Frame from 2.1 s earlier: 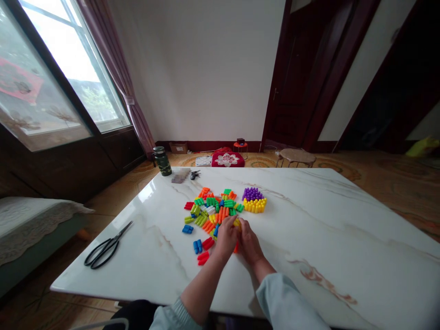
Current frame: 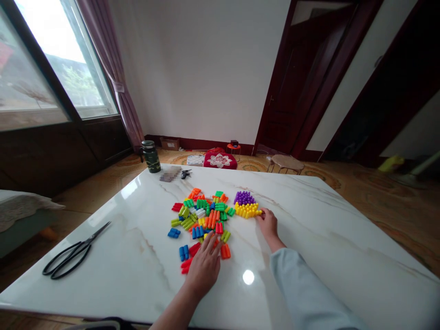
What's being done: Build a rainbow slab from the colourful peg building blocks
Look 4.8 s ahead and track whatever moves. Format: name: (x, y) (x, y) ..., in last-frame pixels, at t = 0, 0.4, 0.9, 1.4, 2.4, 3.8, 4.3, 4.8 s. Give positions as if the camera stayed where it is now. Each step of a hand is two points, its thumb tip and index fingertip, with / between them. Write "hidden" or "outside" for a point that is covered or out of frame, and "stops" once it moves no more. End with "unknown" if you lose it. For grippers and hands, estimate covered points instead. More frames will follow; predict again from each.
yellow peg block: (206, 237) (206, 237) (206, 237) (206, 237) (211, 235) (261, 221) (265, 207) (263, 209)
left hand: (217, 256)/(225, 242) (217, 257)/(225, 243) (217, 256)/(225, 243) (217, 256)/(224, 243) (219, 264)/(229, 255) (216, 262)/(226, 253) stops
right hand: (259, 217)/(259, 210) (258, 216)/(262, 216) (256, 218)/(258, 214) (254, 217)/(258, 211) (210, 238)/(212, 232) (262, 225)/(260, 220) (262, 209)/(264, 207) (268, 206)/(263, 206)

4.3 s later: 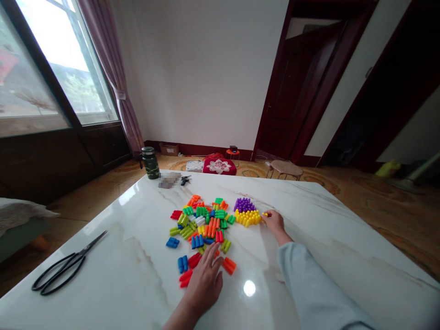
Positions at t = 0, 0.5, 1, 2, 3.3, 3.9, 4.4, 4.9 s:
left hand: (216, 273)/(225, 263) (216, 274)/(225, 263) (216, 273)/(225, 263) (214, 276)/(225, 260) (202, 235)/(204, 224) (205, 235)/(207, 225) (188, 205)/(192, 199) (185, 206)/(190, 203)
right hand: (263, 216)/(264, 215) (268, 213)/(264, 214) (257, 221)/(258, 215) (238, 172)/(241, 164) (230, 267)/(233, 267) stops

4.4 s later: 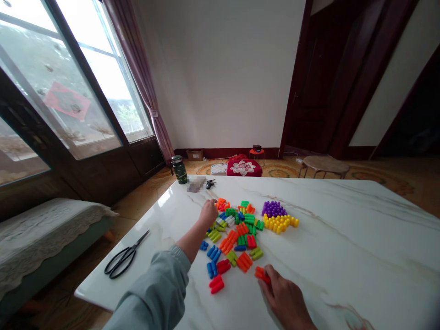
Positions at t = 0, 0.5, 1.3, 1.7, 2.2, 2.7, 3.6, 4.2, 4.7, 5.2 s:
yellow peg block: hidden hidden hidden (243, 235) (265, 263) (295, 238) (291, 226) hidden hidden hidden
yellow peg block: hidden hidden (216, 212) (233, 242) hidden hidden hidden hidden hidden (287, 244)
orange peg block: (262, 274) (262, 274) (262, 274) (263, 269) (264, 263) stops
left hand: (214, 209)/(217, 203) (211, 210)/(215, 207) (216, 216)/(216, 210) (242, 236)/(240, 232) (252, 270)/(257, 263) (250, 267)/(256, 262) (249, 267)/(256, 263) (249, 269)/(252, 247) (248, 279)/(256, 251) (254, 274)/(255, 251)
right hand: (262, 278)/(263, 278) (262, 278)/(264, 277) (263, 278)/(264, 277) (266, 276)/(265, 253) (274, 268)/(267, 264) (303, 242)/(298, 238) (294, 231)/(291, 223) (262, 253)/(260, 252) (249, 281)/(245, 266) (292, 249)/(292, 244)

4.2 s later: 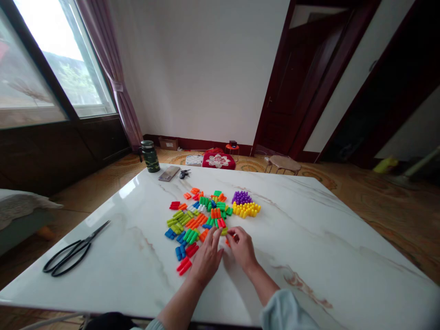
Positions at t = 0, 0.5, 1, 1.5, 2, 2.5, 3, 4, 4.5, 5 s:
yellow peg block: hidden hidden (250, 226) (249, 225) (251, 216) (249, 216) hidden hidden hidden hidden
left hand: (217, 249)/(221, 230) (215, 258)/(224, 233) (221, 252)/(223, 233) (221, 252)/(225, 235) (221, 252)/(224, 233) (220, 252)/(224, 234) (221, 251)/(224, 234) (220, 254)/(227, 241) (223, 200)/(225, 192) (224, 214)/(231, 208)
right hand: (229, 234)/(228, 234) (216, 259)/(214, 246) (253, 230)/(254, 226) (253, 226)/(248, 223) (250, 219)/(252, 213) (258, 215)/(263, 207) (254, 216)/(258, 206) (233, 232)/(232, 235) stops

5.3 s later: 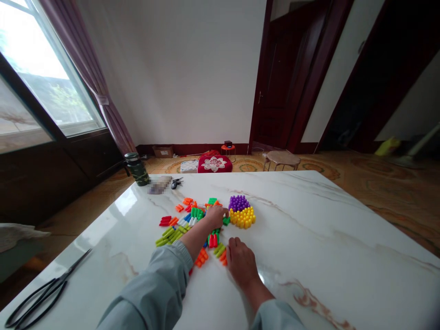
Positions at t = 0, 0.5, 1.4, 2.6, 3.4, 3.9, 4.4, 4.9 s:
orange three-peg block: (201, 258) (201, 258) (201, 258) (201, 258) (212, 258) (213, 256) (227, 241) (238, 229)
left hand: (220, 222)/(227, 217) (224, 221)/(226, 218) (227, 227)/(230, 219) (189, 275)/(187, 253) (201, 247)/(205, 244) (200, 286)/(193, 253) (200, 279)/(192, 251) (199, 277)/(193, 250)
right hand: (230, 247)/(229, 247) (230, 247)/(229, 248) (230, 246)/(229, 249) (230, 245)/(231, 247) (218, 262)/(220, 245) (216, 262)/(219, 243) (206, 261)/(202, 250) (243, 230)/(239, 228)

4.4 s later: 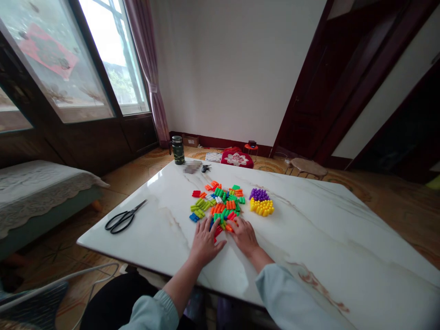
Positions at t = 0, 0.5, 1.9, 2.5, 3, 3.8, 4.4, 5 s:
orange three-peg block: (247, 221) (257, 216) (255, 211) (259, 216) (262, 217) stops
orange three-peg block: (230, 205) (230, 205) (231, 204) (254, 210) stops
right hand: (229, 230)/(226, 222) (261, 217)/(258, 215) (229, 207)/(233, 197) (261, 217)/(260, 214) (261, 224)/(258, 224) (259, 225)/(257, 220) stops

